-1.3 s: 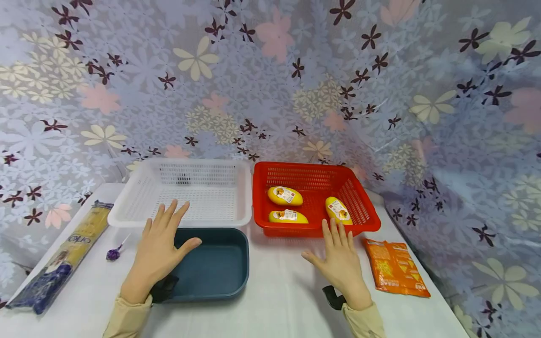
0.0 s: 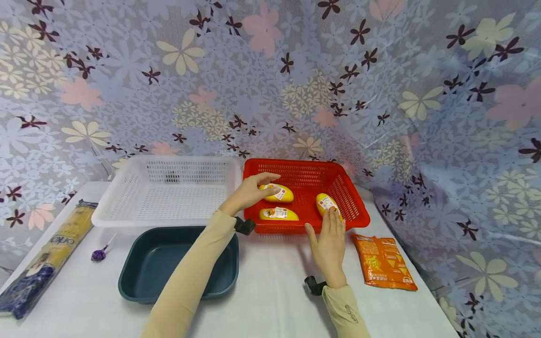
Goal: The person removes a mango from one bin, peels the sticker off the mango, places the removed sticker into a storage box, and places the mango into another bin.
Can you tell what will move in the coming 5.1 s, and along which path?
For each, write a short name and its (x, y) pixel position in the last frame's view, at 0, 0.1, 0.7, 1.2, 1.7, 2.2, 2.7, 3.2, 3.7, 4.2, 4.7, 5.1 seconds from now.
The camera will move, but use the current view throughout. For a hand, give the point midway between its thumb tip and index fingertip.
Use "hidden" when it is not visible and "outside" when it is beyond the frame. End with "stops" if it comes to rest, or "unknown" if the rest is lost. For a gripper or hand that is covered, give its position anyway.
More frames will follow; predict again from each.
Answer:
yellow mango: (279, 215) (279, 215) (279, 215) (281, 214) (284, 216) (286, 207) (290, 199) (291, 215) (279, 233) (282, 258) (278, 270) (277, 272)
white fruit sticker: (276, 213) (276, 213) (276, 213) (281, 212) (283, 206) (285, 199) (287, 191) (285, 209) (273, 230) (276, 255) (273, 268) (273, 270)
left hand: (287, 184) (290, 185) (298, 186) (294, 201) (295, 212) (296, 203) (299, 195) (298, 213) (286, 232) (289, 257) (285, 268) (283, 269)
right hand: (323, 217) (323, 217) (323, 216) (322, 216) (323, 216) (322, 216) (322, 216) (322, 217) (316, 216) (311, 226) (304, 243) (296, 249)

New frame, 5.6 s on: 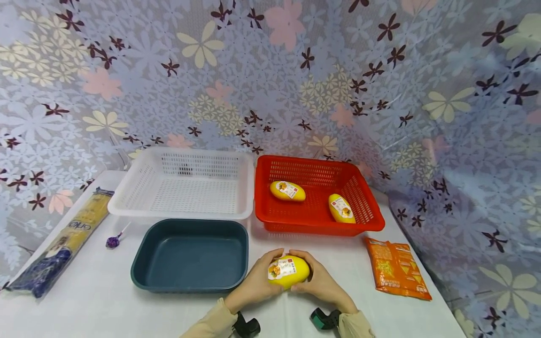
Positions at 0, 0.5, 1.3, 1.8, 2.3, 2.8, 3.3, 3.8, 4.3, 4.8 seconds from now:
white fruit sticker: (282, 269) (285, 270) (287, 261) (254, 235) (216, 263) (210, 264) (213, 267) (207, 264) stops
left hand: (290, 268) (289, 262) (291, 255) (256, 233) (221, 255) (218, 254) (217, 263) (221, 250) (223, 222) (220, 218)

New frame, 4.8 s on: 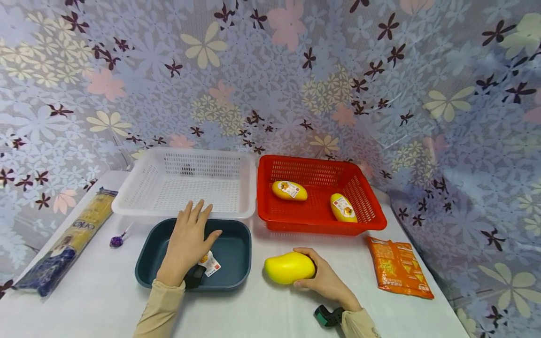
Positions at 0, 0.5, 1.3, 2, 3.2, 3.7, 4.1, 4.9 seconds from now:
yellow mango: (290, 268) (289, 243) (246, 180) (218, 180) (205, 199) stops
right hand: (299, 263) (300, 241) (257, 176) (228, 176) (219, 186) (242, 189) (281, 209) (354, 209)

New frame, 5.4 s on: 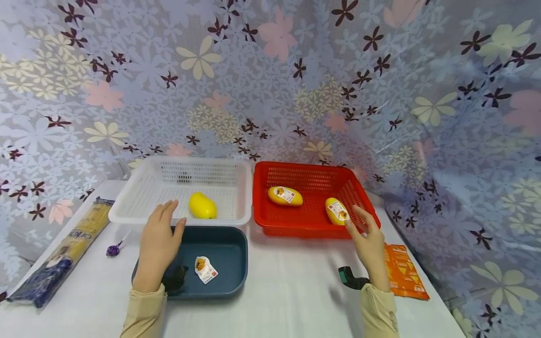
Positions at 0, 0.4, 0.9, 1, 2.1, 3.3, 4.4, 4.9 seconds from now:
yellow mango: (285, 196) (285, 196) (285, 196) (285, 196) (285, 196) (286, 197) (294, 197) (307, 179)
white fruit sticker: (285, 193) (285, 193) (285, 193) (285, 193) (285, 193) (286, 195) (294, 194) (303, 177)
left hand: (189, 209) (233, 210) (266, 201) (271, 198) (302, 171) (299, 182) (301, 194) (312, 178)
right hand: (355, 212) (366, 214) (367, 218) stops

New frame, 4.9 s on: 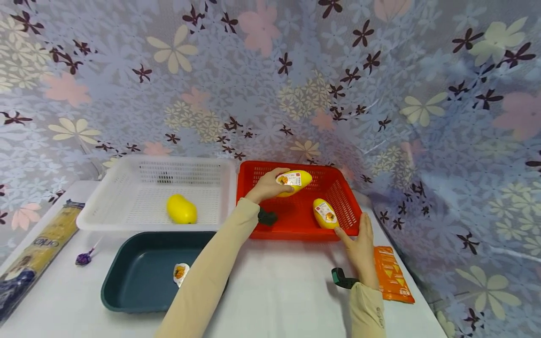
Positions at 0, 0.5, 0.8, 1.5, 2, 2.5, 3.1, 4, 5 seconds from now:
yellow mango: (293, 180) (299, 193) (299, 215) (282, 252) (277, 271) (271, 275) stops
white fruit sticker: (290, 178) (293, 194) (293, 218) (277, 253) (273, 275) (267, 277) (266, 275) (270, 277) (270, 278)
left hand: (299, 180) (304, 192) (305, 214) (289, 249) (282, 268) (278, 273) (273, 272) (268, 271) (267, 268)
right hand: (357, 219) (357, 219) (358, 216) (322, 218) (306, 232) (290, 255) (280, 272) stops

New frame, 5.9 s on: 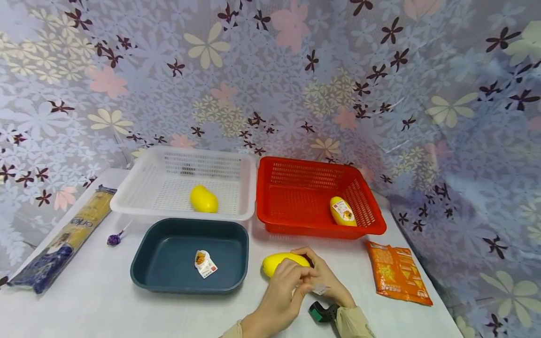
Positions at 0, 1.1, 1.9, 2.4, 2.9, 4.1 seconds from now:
white fruit sticker: (317, 287) hidden hidden (162, 255) stops
left hand: (317, 274) (186, 243) (202, 233) (248, 230) (232, 222) (132, 200)

